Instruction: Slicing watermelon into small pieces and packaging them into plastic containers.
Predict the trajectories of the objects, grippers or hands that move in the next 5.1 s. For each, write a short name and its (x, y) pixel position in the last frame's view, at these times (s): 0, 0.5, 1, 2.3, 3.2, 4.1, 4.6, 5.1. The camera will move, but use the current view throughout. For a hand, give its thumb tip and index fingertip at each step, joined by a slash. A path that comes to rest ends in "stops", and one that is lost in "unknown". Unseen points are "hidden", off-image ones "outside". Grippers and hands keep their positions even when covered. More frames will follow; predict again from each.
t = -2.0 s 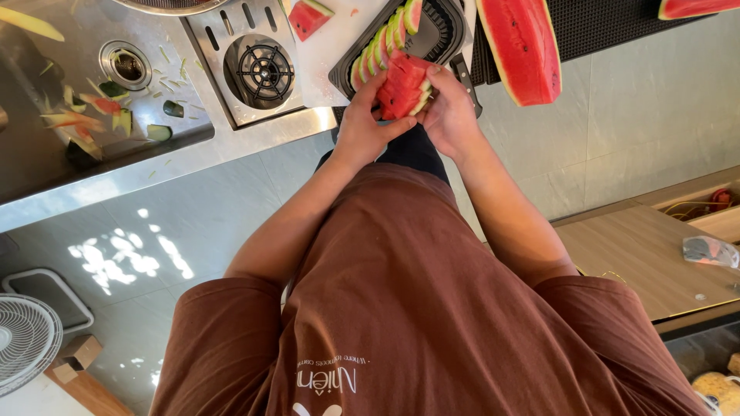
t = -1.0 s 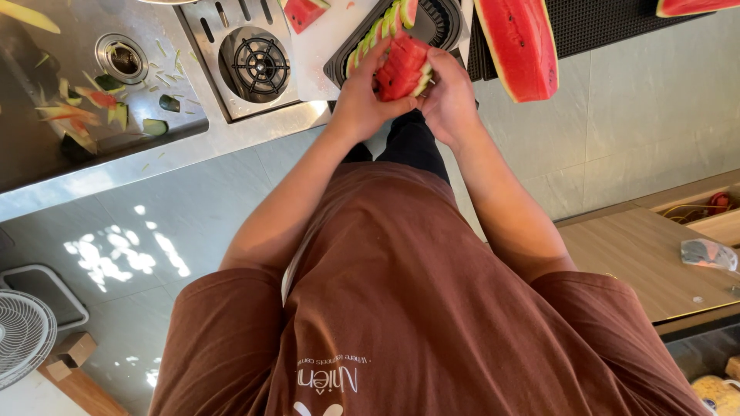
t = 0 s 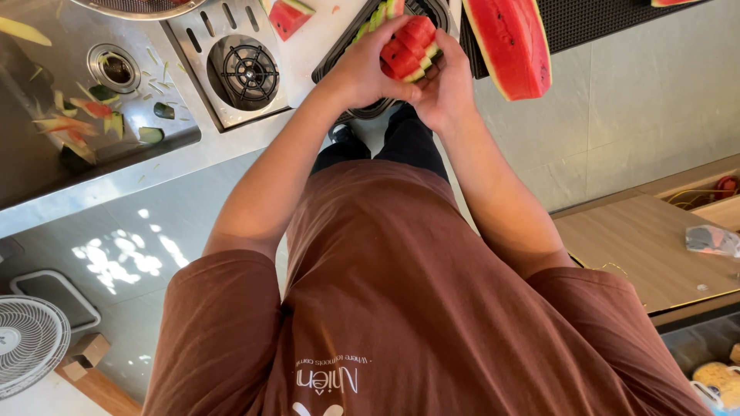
stack of small watermelon slices: (409, 50) (406, 58) (405, 40) (416, 27) (415, 33) (408, 33) (396, 24) (412, 3)
left hand: (415, 95)/(406, 15) (417, 97)/(399, 29) (420, 71)/(397, 5) (424, 54)/outside (409, 57)/(404, 15) (404, 64)/(397, 24) (407, 66)/(381, 15) (430, 35)/outside
right hand: (443, 32)/(415, 33) (440, 35)/(421, 37) (431, 18)/(416, 25) (434, 3)/(448, 48) (422, 49)/(426, 51) (412, 68)/(421, 58) (428, 50)/(428, 36) (451, 2)/outside

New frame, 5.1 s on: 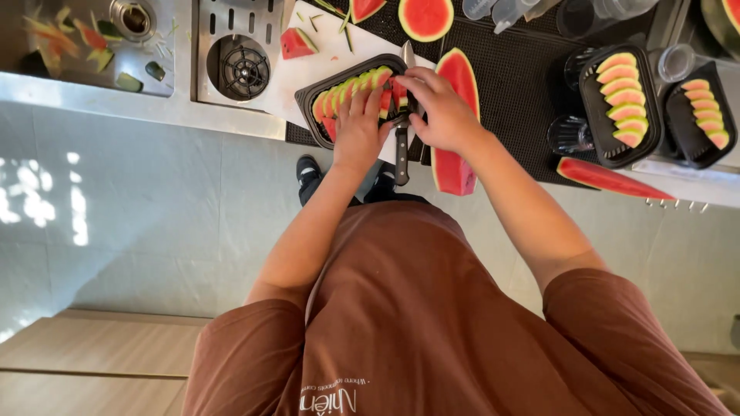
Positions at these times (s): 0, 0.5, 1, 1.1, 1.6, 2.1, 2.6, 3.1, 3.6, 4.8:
stack of small watermelon slices: (387, 101) (399, 90) (393, 86) (388, 86) (385, 86) (383, 85) (382, 84) (384, 85) (379, 87) (377, 90)
left hand: (390, 128)/(378, 85) (398, 114)/(390, 73) (395, 114)/(381, 67) (383, 118)/(367, 73) (367, 106)/(340, 98) (365, 108)/(342, 100) (362, 107)/(338, 94) (362, 107)/(339, 89) (362, 106)/(341, 91) (357, 110)/(348, 88)
right hand: (414, 116)/(402, 78) (423, 99)/(405, 73) (413, 95)/(404, 64) (413, 95)/(403, 66) (415, 94)/(405, 64) (423, 84)/(408, 63) (434, 67)/(407, 56) (419, 83)/(404, 64) (405, 97)/(391, 85) (392, 103)/(376, 73)

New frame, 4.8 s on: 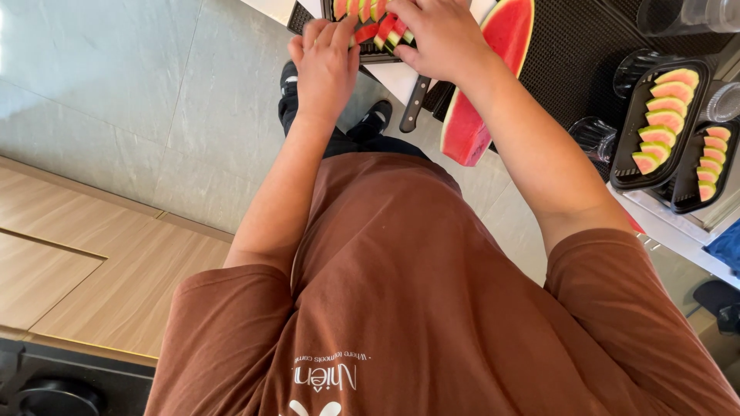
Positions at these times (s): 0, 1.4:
left hand: (356, 49)/(353, 17) (380, 42)/(383, 3)
right hand: (400, 52)/(392, 9) (410, 48)/(412, 5)

